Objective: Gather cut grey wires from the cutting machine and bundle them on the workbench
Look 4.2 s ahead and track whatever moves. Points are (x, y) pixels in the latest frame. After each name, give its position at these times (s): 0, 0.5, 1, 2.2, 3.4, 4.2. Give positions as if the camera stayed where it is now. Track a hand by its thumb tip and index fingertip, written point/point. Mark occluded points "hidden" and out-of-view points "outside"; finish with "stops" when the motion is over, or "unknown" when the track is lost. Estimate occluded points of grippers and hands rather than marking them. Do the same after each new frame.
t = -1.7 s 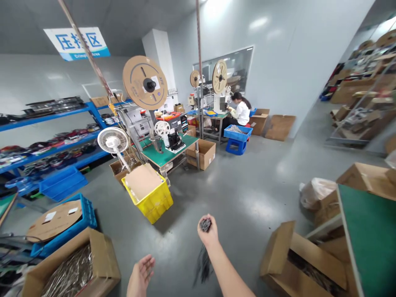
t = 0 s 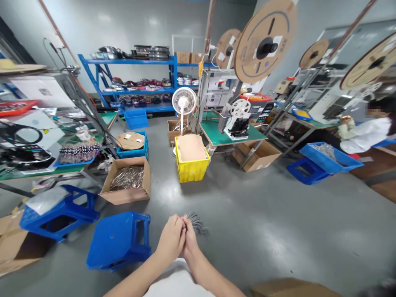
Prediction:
bundle of long grey wires: (194, 222) (192, 216) (174, 215) (184, 227) (243, 188) (205, 229)
left hand: (183, 229)/(187, 225) (174, 239)/(183, 225) unknown
right hand: (184, 217)/(183, 222) (173, 223)/(177, 222) (180, 212)/(166, 202) (187, 216)/(189, 217) (217, 188)/(219, 190) (229, 201)/(232, 205)

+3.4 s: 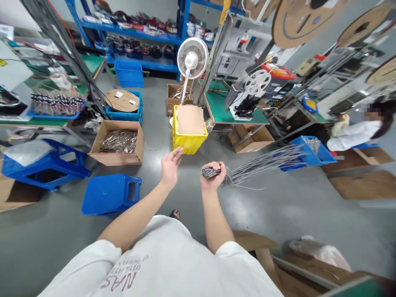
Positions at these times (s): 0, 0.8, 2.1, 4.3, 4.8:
bundle of long grey wires: (247, 169) (197, 198) (184, 192) (318, 260) (330, 273)
left hand: (168, 155)/(181, 150) (161, 176)/(166, 175) (184, 197)/(185, 188) unknown
right hand: (220, 165)/(221, 167) (224, 177)/(226, 181) unknown

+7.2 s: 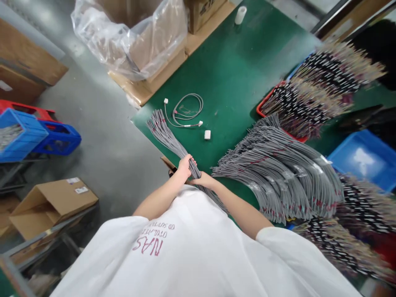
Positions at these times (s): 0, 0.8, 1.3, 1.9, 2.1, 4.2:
small white roll of clear tape: (208, 134) (202, 133) (180, 176) (184, 182) (186, 184) (191, 161)
left hand: (192, 154)/(194, 157) (205, 140)/(204, 134) (181, 166)/(179, 173) (186, 179)/(181, 180) (186, 179)/(183, 180) (188, 158)/(188, 161)

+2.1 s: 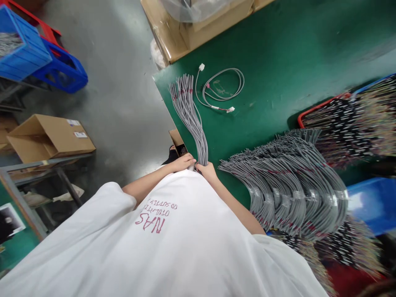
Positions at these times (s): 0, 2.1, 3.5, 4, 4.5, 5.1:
small white roll of clear tape: (192, 167) (205, 147) (208, 152) stops
left hand: (197, 163)/(193, 163) (208, 143)/(206, 146) (207, 144)/(205, 147) (205, 144)/(206, 142) (204, 143)/(197, 139) (197, 139)/(204, 147)

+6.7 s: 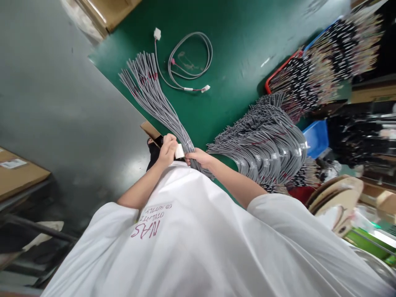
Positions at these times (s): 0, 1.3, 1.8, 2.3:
bundle of long grey wires: (191, 154) (191, 148) (183, 156) (184, 151)
small white roll of clear tape: (179, 151) hidden (191, 144) (188, 145)
right hand: (185, 157)/(186, 156) (186, 157)/(186, 155) (176, 157)/(178, 159) (180, 159)/(183, 160)

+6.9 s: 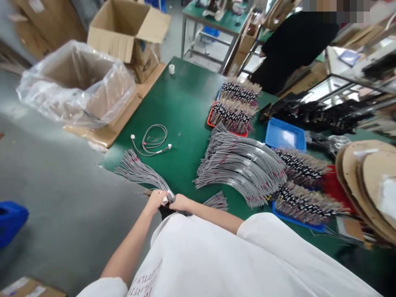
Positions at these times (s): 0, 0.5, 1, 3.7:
bundle of long grey wires: (174, 195) (178, 196) (179, 201) outside
small white roll of clear tape: (165, 200) (180, 178) (191, 162) hidden
left hand: (172, 191)/(167, 199) (191, 160)/(185, 161) (193, 162)/(191, 160) outside

